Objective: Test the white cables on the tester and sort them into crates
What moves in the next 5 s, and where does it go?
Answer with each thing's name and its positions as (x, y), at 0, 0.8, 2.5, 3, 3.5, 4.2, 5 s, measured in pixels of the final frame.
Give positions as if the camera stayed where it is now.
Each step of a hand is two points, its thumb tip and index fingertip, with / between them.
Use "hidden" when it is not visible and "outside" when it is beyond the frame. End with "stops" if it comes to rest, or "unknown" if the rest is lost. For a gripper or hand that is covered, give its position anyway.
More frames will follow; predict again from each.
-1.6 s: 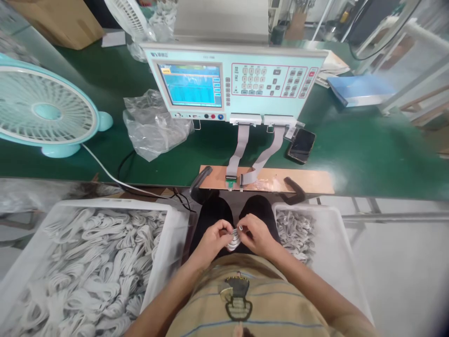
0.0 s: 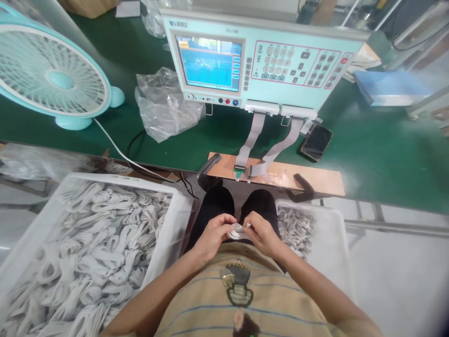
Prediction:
coiled white cable: (236, 231) (246, 202) hidden hidden (241, 195) (241, 206) hidden
coiled white cable: hidden hidden hidden hidden (79, 227) (230, 226) (252, 210)
left hand: (237, 229)/(237, 224) (243, 194)/(243, 196) (195, 196)/(200, 194) (97, 245)/(95, 239) (77, 229)/(72, 225) (239, 188)/(237, 197) (252, 228)/(249, 210)
right hand: (246, 228)/(245, 230) (249, 189)/(244, 190) unknown

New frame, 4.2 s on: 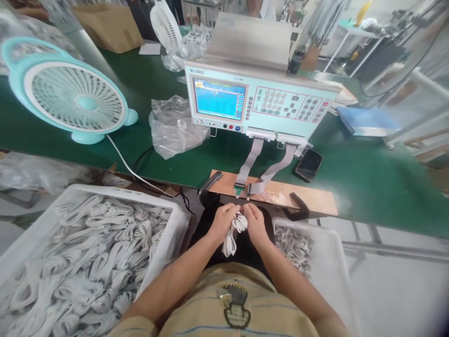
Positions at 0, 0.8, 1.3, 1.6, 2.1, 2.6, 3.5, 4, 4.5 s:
coiled white cable: (229, 242) (251, 227) (242, 246) (246, 223) (245, 217) stops
left hand: (240, 205)/(237, 214) (251, 246)/(248, 227) (242, 231)/(240, 237) (242, 214)/(239, 217) (236, 214)/(239, 208) (239, 203)/(238, 211) (181, 209)/(185, 207) (76, 259)/(76, 247) (89, 212)/(101, 213)
right hand: (246, 204)/(243, 211) (254, 226)/(252, 216) (245, 237)/(240, 240) (249, 208)/(247, 213) (247, 204)/(245, 207) (247, 201)/(245, 204) (247, 201)/(247, 202) unknown

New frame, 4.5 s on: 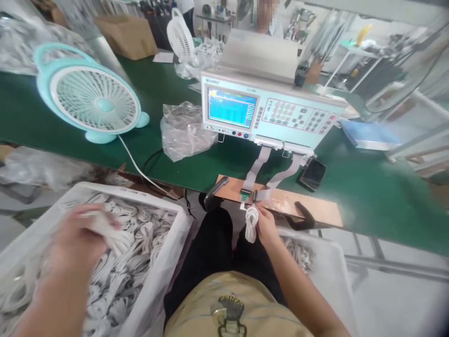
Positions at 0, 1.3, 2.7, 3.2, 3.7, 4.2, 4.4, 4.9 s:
coiled white cable: (109, 231) (243, 259) (249, 223) stops
left hand: (100, 211)/(110, 212) (260, 238)/(257, 239) (243, 216)/(246, 214) (245, 211)/(246, 217) (244, 207)/(243, 217) (243, 208)/(245, 217) (214, 210)/(219, 213) (119, 223)/(126, 215)
right hand: (252, 207)/(249, 208) (249, 264)/(247, 266) (254, 211)/(252, 214) (253, 208)/(251, 211) (253, 209)/(250, 210) stops

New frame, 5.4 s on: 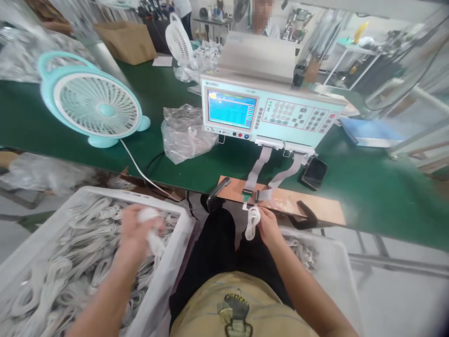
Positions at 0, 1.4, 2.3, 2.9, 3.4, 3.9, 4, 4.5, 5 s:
coiled white cable: (152, 232) (248, 254) (254, 226) (251, 224) (249, 222) (250, 221) (252, 221) (249, 222) (248, 223)
left hand: (159, 215)/(152, 207) (255, 230)/(257, 229) (249, 221)/(250, 225) (246, 218)/(248, 219) (245, 209)/(246, 218) (247, 207)/(248, 215) (248, 207)/(249, 214) (155, 214)/(157, 211) (133, 222)/(129, 217)
right hand: (256, 207)/(253, 209) (253, 259)/(248, 257) (257, 212)/(253, 215) (256, 211)/(252, 214) (255, 207)/(253, 213) stops

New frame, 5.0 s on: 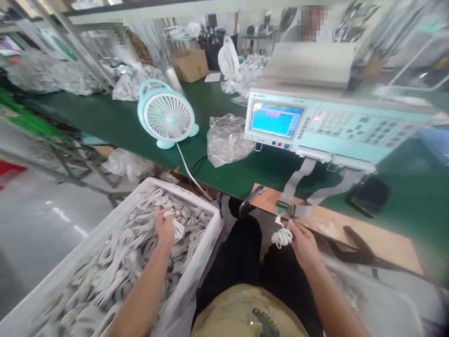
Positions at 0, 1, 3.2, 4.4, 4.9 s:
coiled white cable: (281, 238) (285, 237) (283, 237) (287, 251) (284, 256)
left hand: (178, 212)/(176, 207) (285, 222)/(283, 229) (286, 216)/(280, 227) (283, 251)/(287, 252) (302, 277)/(303, 272)
right hand: (290, 222)/(285, 224) (293, 224)/(287, 227) (300, 244)/(300, 252) unknown

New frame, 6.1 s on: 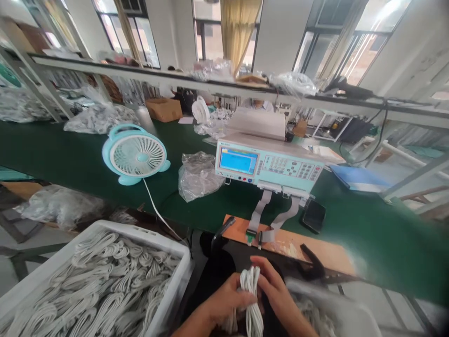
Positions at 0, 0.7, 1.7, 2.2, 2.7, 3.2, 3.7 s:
coiled white cable: (251, 298) (250, 311) hidden hidden (290, 278) (253, 223) (266, 215)
coiled white cable: (230, 323) (233, 327) (160, 208) hidden hidden hidden (189, 246)
clear plastic bag: (199, 179) (199, 179) (202, 178) (209, 193) (207, 199) (201, 178) (293, 285)
left hand: (255, 298)/(259, 298) (252, 304)/(258, 312) (190, 190)/(194, 182) (193, 192)/(197, 187) (188, 206)/(181, 206) (176, 174)/(178, 174) (252, 222)/(247, 222)
right hand: (256, 272)/(252, 267) (268, 261)/(271, 271) unknown

